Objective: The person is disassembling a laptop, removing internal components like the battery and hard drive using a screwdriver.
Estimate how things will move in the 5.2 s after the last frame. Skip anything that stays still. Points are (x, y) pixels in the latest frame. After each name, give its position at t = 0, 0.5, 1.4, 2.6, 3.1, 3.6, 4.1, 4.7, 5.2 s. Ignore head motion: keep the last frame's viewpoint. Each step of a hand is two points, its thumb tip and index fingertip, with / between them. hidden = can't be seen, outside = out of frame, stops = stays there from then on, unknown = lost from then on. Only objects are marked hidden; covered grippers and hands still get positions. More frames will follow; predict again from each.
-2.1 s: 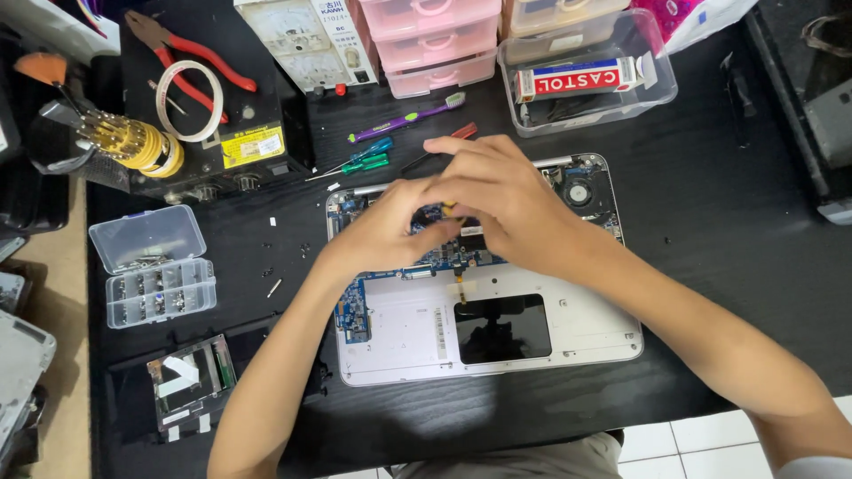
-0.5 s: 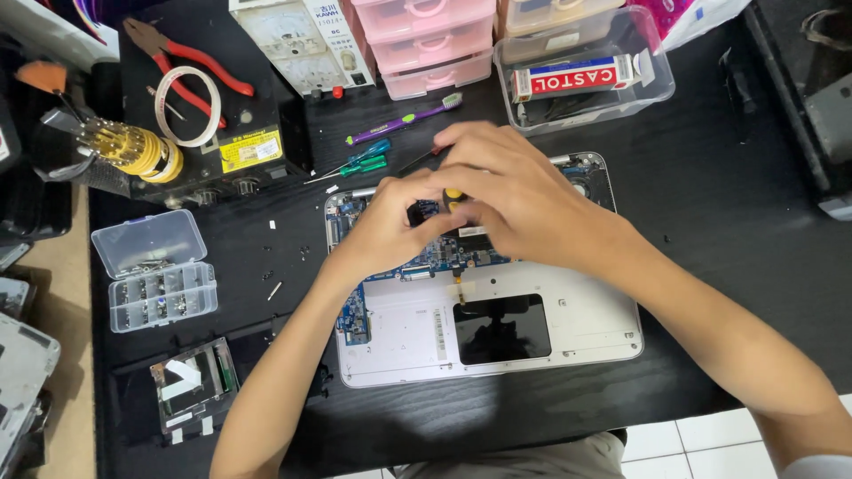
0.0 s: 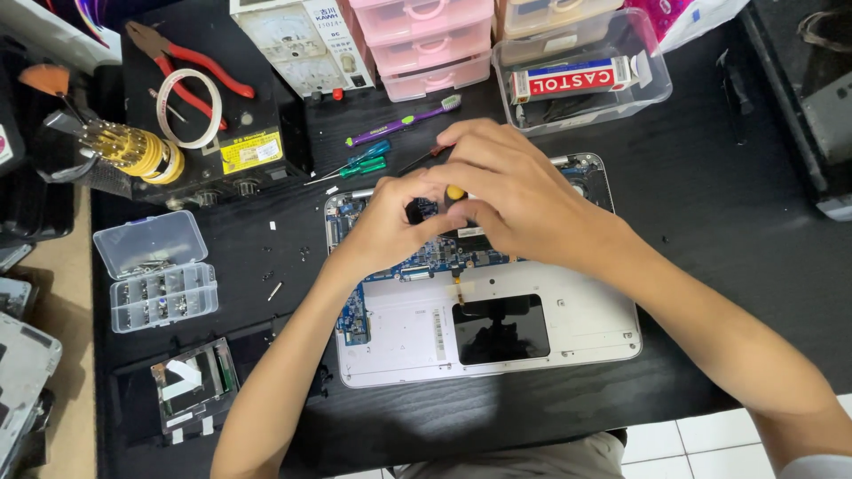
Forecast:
yellow and black screwdriver: (454, 198) (452, 199) (480, 173) hidden hidden (696, 85) (488, 180) (496, 180) (505, 186)
left hand: (467, 214)/(445, 216) (455, 217)/(440, 212) (464, 232)/(463, 217) (633, 218)/(673, 231) (618, 223)/(648, 237) (566, 186)/(585, 155) (503, 213)/(502, 189) (503, 211)/(503, 196) (510, 214)/(503, 196)
right hand: (461, 189)/(425, 183) (432, 215)/(431, 186) (463, 187)/(449, 147) unknown

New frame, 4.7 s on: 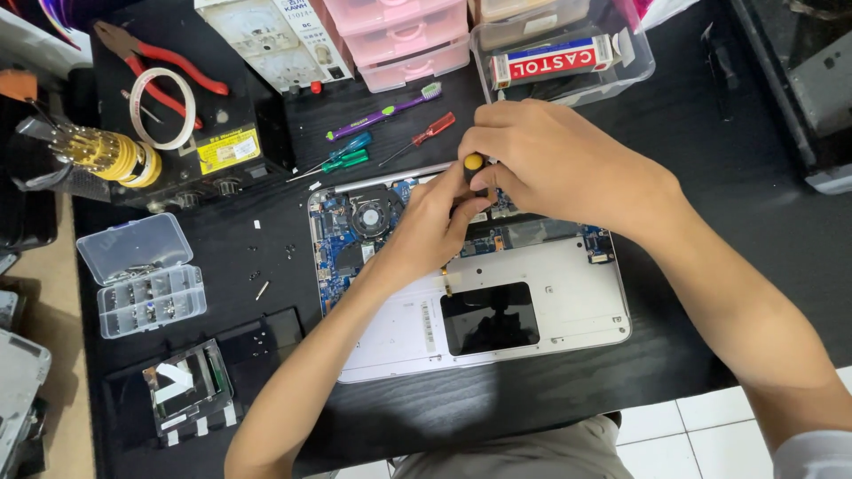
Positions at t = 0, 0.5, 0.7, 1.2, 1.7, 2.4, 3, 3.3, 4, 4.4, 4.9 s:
yellow and black screwdriver: (474, 170) (484, 176) (485, 179) (485, 178) (486, 178) (489, 168) (489, 167) (490, 169) (477, 173) (490, 170) (494, 186)
left hand: (483, 202)/(482, 187) (490, 204)/(483, 186) (492, 206)/(486, 183) (492, 204)/(492, 174) (493, 206)/(484, 187) (492, 197)/(486, 195) (487, 191)/(471, 200) (493, 196)/(478, 190) (493, 192)/(490, 182) (497, 197)/(489, 180) (492, 200)/(494, 200)
right hand: (487, 174)/(480, 170) (502, 177)/(475, 168) (501, 178)/(474, 169) (503, 175)/(476, 170) (503, 176)/(479, 172) (492, 171)/(475, 164) (492, 172)/(471, 152) (479, 181)/(463, 142) (466, 192)/(432, 134) (506, 174)/(444, 130) (494, 203)/(469, 196)

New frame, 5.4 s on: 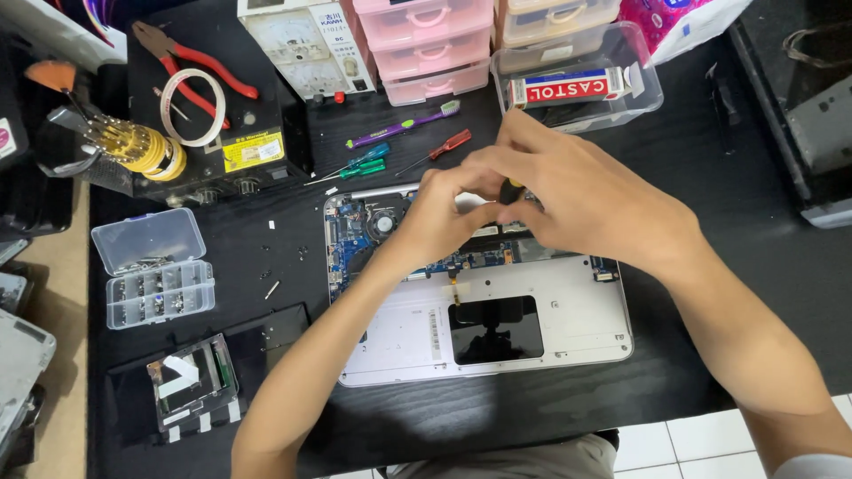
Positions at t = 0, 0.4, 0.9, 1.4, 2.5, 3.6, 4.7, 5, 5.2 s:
yellow and black screwdriver: (511, 190) (510, 190) (492, 188) (508, 194) (508, 196) (531, 175) (736, 88) stops
left hand: (512, 208)/(503, 199) (516, 208)/(508, 200) (521, 218)/(506, 206) (512, 212)/(513, 191) (500, 216)/(490, 212) (485, 215)/(512, 182) (668, 235)/(676, 234) stops
right hand: (516, 203)/(487, 184) (530, 188)/(467, 153) (496, 191)/(495, 185) (528, 190)/(494, 191) (509, 214)/(472, 184) (540, 180)/(510, 138) (750, 82)/(781, 53) (745, 81)/(773, 53) (741, 81)/(769, 54)

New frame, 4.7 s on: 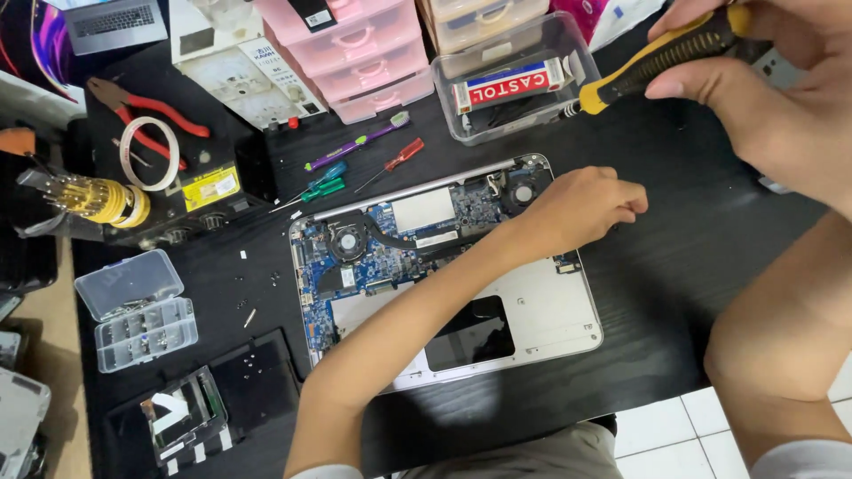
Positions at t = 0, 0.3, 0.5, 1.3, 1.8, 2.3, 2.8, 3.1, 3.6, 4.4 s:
yellow and black screwdriver: (642, 69) (634, 72) (634, 69) (624, 71) (492, 128) (351, 227) (409, 251) (413, 258) (413, 263) (406, 261)
left hand: (630, 215)/(638, 213) (632, 217)/(633, 220) (636, 216)/(638, 216) (629, 212)/(640, 216) (471, 187)/(427, 165) (373, 236)/(367, 230) (396, 246)/(398, 251) (396, 244)/(398, 249) (398, 244)/(401, 241) (392, 240)/(397, 241)
right hand: (655, 62)/(675, 31) (646, 63)/(664, 33) (644, 63)/(662, 34) (634, 61)/(651, 32) (485, 144)/(486, 82) (465, 238)/(457, 208) (484, 232)/(488, 229) (482, 234)/(486, 229) (480, 233)/(481, 227) (478, 234)/(487, 223)

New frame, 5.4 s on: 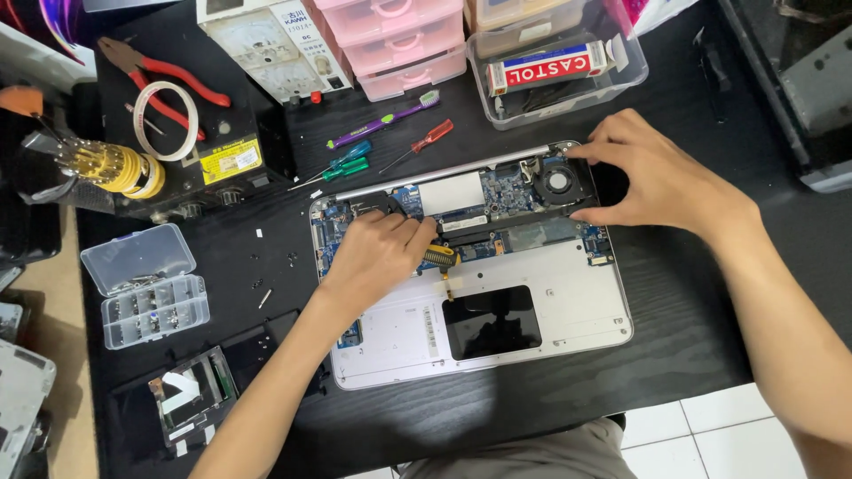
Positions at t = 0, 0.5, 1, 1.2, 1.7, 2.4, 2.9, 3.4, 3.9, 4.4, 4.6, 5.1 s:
black laptop cooling fan: (558, 180) (556, 181) (556, 187) (556, 189) (557, 192) (558, 192) (557, 193) (561, 202) (561, 204) (561, 207) (559, 206) (560, 197)
left hand: (410, 220)/(422, 228) (402, 231)/(421, 237) (400, 241)/(426, 231) (399, 241)/(425, 234) (412, 245)/(429, 234) (410, 244)/(426, 238) (409, 246)/(425, 240) (410, 250)/(426, 239) (403, 251)/(429, 235) (417, 249)/(431, 236) stops
right hand: (578, 220)/(565, 154) (578, 223)/(563, 156) (572, 229)/(557, 164) (559, 233)/(542, 163) (533, 169)/(534, 168) (542, 167)/(541, 158) (554, 218)/(554, 176) (561, 230)/(554, 184) (563, 233)/(553, 190) (538, 219)/(535, 198) (535, 216)/(534, 198) (533, 203)/(531, 199)

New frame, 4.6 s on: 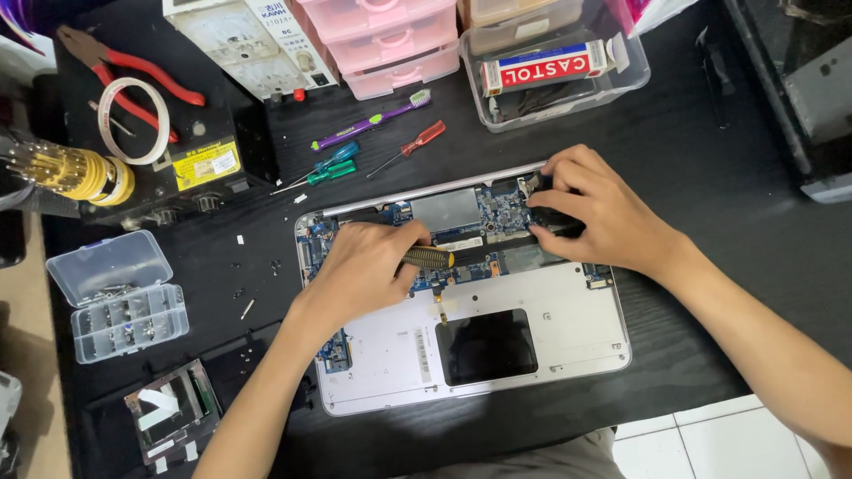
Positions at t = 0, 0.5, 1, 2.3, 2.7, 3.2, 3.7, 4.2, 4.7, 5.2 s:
black laptop cooling fan: (555, 212) (555, 202) (551, 201) (549, 204) (546, 203) (550, 199) (548, 199) (550, 196) stops
right hand: (531, 223)/(530, 205) (528, 210)/(527, 207) (528, 206)/(533, 206) (527, 204)/(531, 207) (523, 201)/(533, 205) (523, 201)/(530, 202) (524, 209)/(528, 204) (526, 206)/(526, 203) stops

